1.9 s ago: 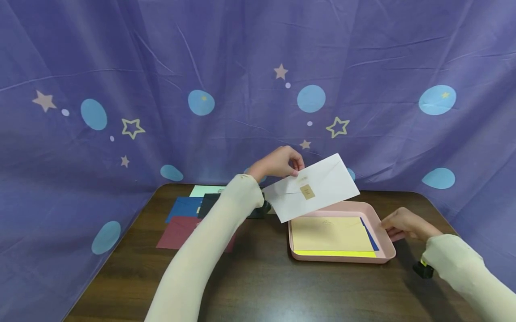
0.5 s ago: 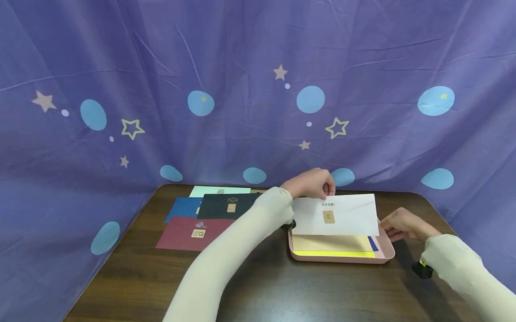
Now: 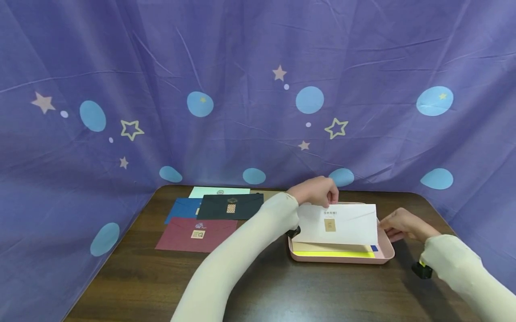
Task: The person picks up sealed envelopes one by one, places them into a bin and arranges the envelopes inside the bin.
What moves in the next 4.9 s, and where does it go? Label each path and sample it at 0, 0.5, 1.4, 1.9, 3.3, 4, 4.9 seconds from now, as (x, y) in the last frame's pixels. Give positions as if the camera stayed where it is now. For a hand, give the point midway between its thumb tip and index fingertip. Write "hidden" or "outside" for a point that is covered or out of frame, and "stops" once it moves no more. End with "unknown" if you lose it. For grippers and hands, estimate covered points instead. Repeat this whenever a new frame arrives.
white envelope: (335, 224) (333, 227) (332, 228) (331, 230) (331, 233) (331, 236) (332, 239)
left hand: (323, 206) (323, 208) (318, 209) (316, 208) (319, 216) stops

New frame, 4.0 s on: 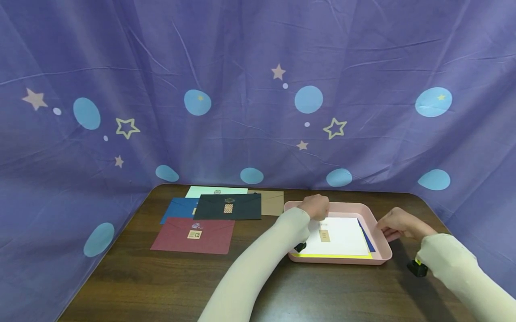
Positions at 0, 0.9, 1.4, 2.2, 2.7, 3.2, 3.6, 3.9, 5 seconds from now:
left hand: (317, 216) (316, 218) (315, 215) (275, 182) (241, 187) (227, 193) (223, 197) stops

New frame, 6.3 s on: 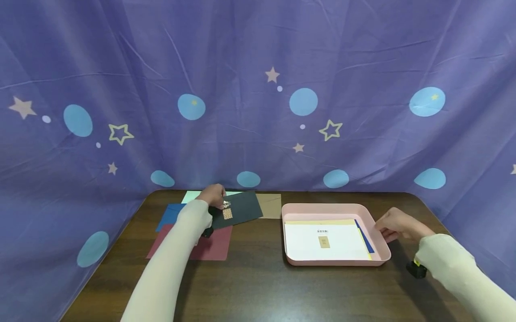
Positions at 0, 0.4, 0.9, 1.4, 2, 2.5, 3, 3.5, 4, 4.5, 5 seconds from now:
dark green envelope: (230, 210) (230, 209) (230, 210) (230, 211) (231, 211) (231, 211) (236, 209) (248, 202) (266, 194) (286, 191) (301, 192)
left hand: (217, 203) (216, 198) (217, 193) (217, 194) (221, 194) (219, 193) (223, 190) (233, 185) (249, 179) (265, 177) (278, 179)

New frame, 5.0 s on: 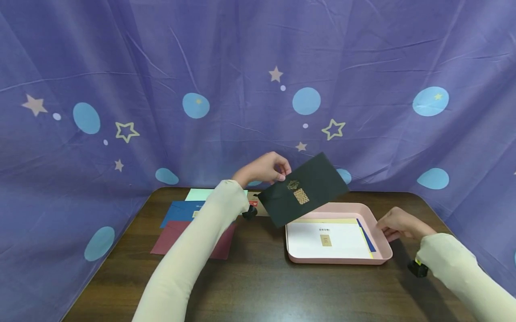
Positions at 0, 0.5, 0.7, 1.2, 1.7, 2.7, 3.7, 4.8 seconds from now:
dark green envelope: (303, 191) (319, 193) (324, 195) (328, 204) (332, 211) (334, 223) (331, 229) (330, 233)
left hand: (281, 178) (295, 181) (300, 182) (305, 189) (311, 195) (317, 205) (315, 207) (315, 210)

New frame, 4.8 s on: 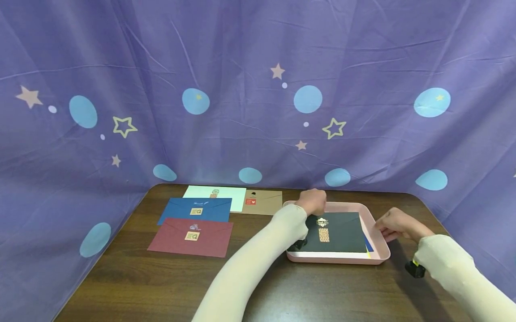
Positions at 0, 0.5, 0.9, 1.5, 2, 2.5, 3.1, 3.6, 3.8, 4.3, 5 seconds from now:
left hand: (314, 209) (314, 213) (312, 214) (312, 216) (311, 217) (311, 215) (304, 199) (282, 189) (275, 186) (253, 185) (224, 198)

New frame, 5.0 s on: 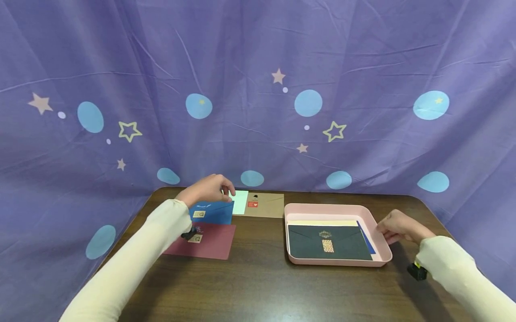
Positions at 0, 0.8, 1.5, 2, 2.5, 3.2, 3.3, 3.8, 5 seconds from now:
maroon envelope: (196, 241) (196, 241) (196, 241) (195, 239) (194, 240) (194, 239) (195, 239) (198, 237) (206, 235)
left hand: (227, 200) (208, 215) (203, 227) (202, 228) (202, 229) (201, 229) (201, 229) (204, 225) (210, 218)

